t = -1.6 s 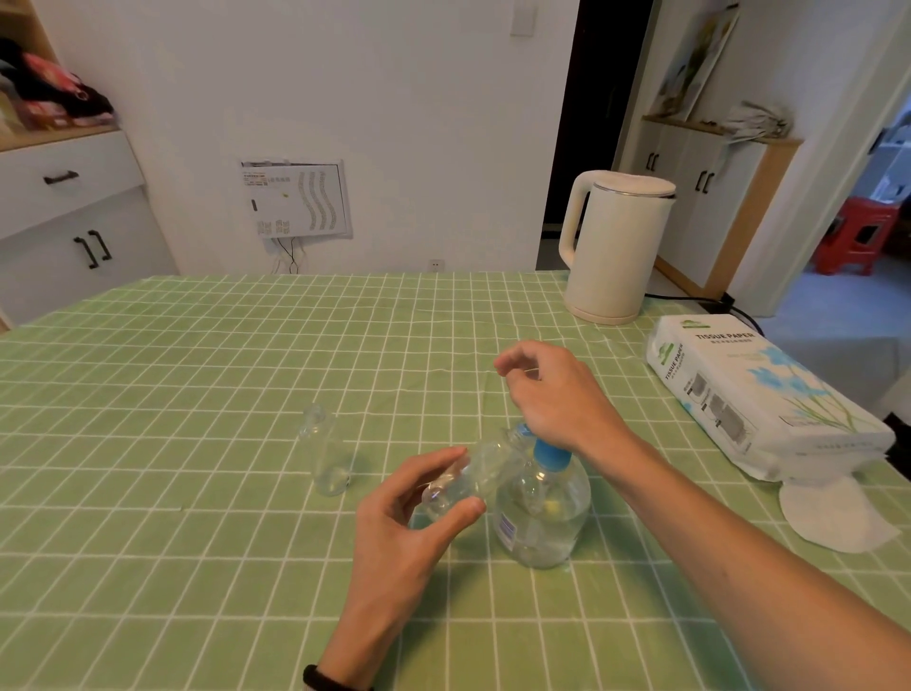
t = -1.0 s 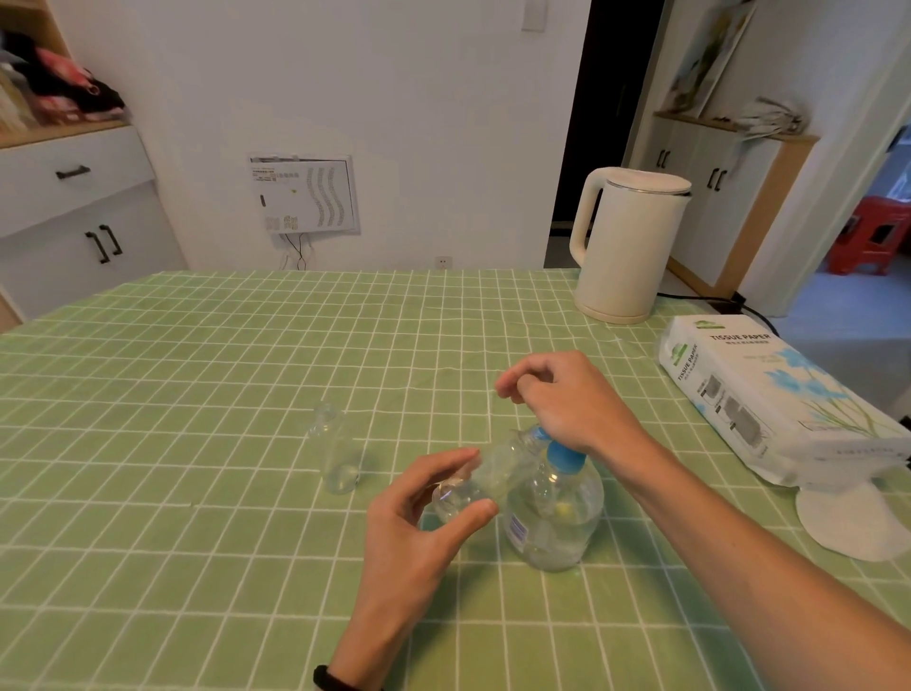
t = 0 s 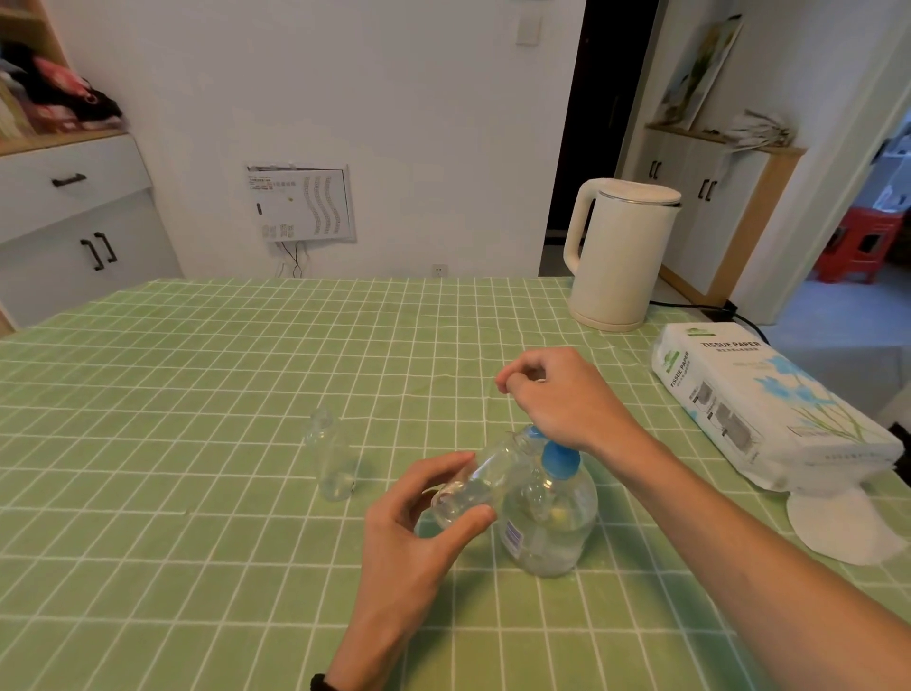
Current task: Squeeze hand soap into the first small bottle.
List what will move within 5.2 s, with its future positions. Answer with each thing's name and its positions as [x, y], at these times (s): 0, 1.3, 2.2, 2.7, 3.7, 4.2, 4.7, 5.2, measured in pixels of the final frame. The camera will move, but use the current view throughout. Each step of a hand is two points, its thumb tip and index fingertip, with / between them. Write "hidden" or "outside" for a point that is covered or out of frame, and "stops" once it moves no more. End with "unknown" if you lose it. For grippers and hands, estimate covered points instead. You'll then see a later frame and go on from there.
right hand: [510, 369]/[492, 381] [512, 381]/[499, 400] [507, 377]/[494, 393] [513, 383]/[497, 401] [511, 383]/[496, 400] [508, 378]/[501, 396] [513, 388]/[500, 409] [510, 388]/[490, 401]

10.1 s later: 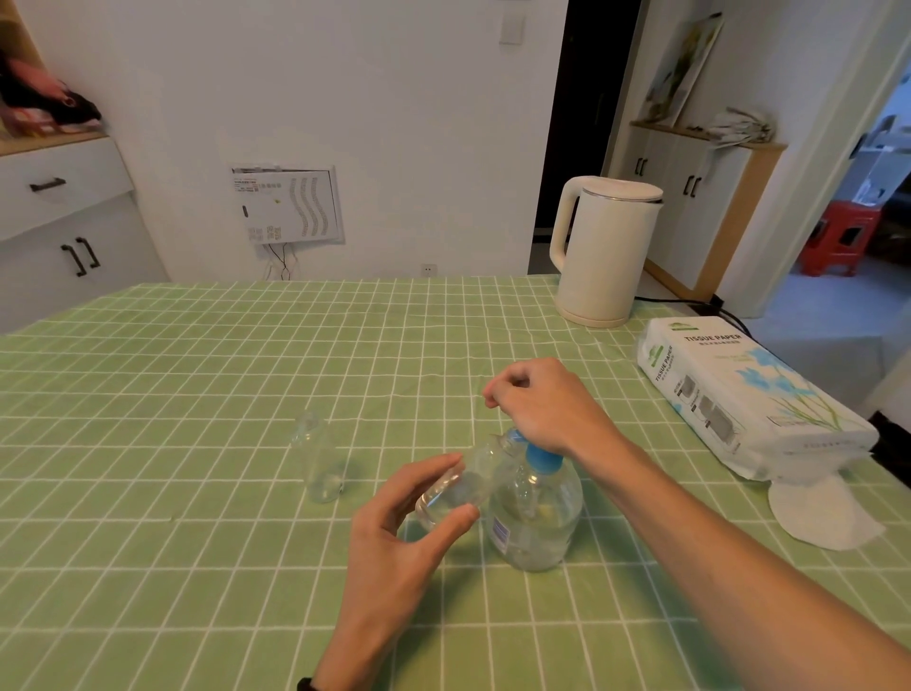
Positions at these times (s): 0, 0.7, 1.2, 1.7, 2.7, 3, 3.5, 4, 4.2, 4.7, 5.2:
right hand: [499, 386]/[496, 405] [496, 380]/[495, 396] [496, 387]/[494, 408] [497, 391]/[480, 408] [490, 376]/[472, 391] [496, 384]/[476, 400] stops

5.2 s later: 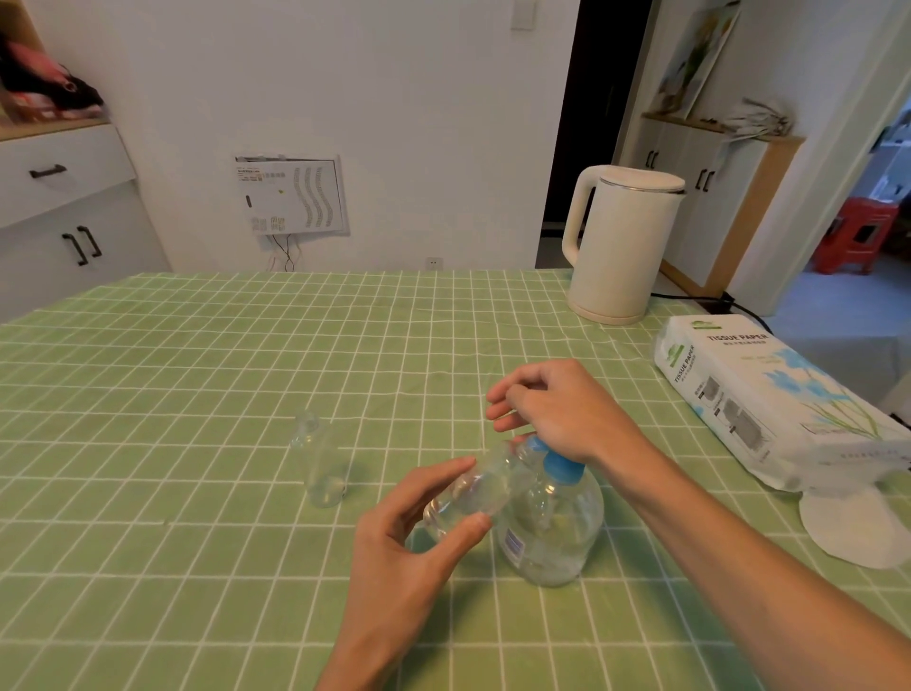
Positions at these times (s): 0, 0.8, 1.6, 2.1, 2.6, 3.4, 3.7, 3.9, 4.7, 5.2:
right hand: [511, 389]/[490, 403] [511, 389]/[490, 404] [508, 385]/[490, 401] [508, 389]/[488, 405] [508, 375]/[486, 382] [507, 378]/[488, 392] [509, 384]/[490, 398] [505, 374]/[490, 390] [505, 376]/[489, 394] [511, 377]/[491, 385]

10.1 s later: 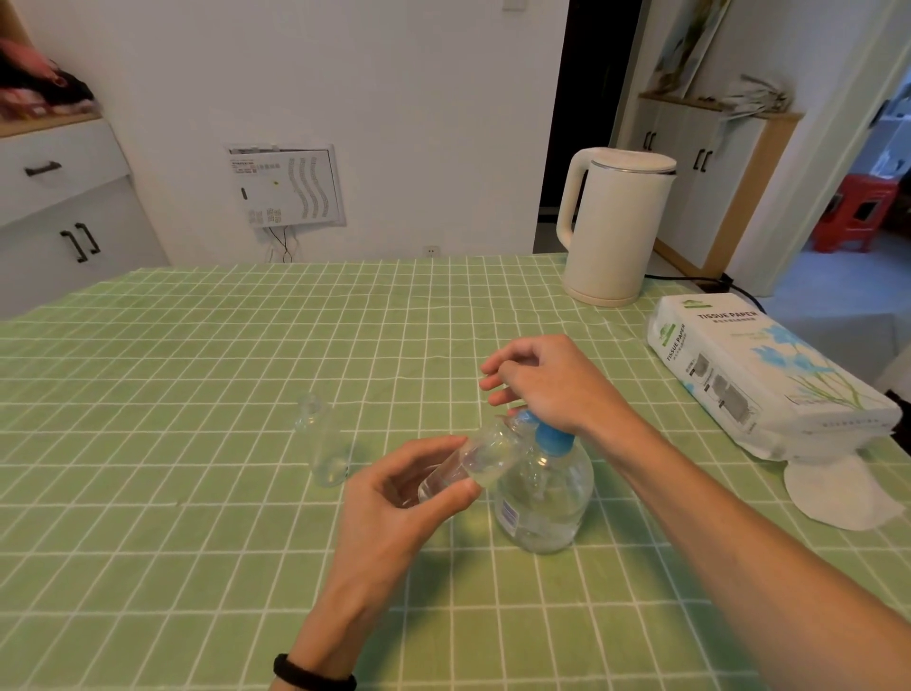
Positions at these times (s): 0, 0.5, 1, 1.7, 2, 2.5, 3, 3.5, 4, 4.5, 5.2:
left hand: [486, 487]/[469, 437] [471, 482]/[468, 436] [468, 468]/[466, 426] [467, 474]/[462, 434] [466, 475]/[455, 434] [467, 479]/[458, 436] [472, 480]/[458, 435] [471, 483]/[456, 438] [474, 485]/[457, 439] [477, 485]/[459, 434] [486, 493]/[463, 432]

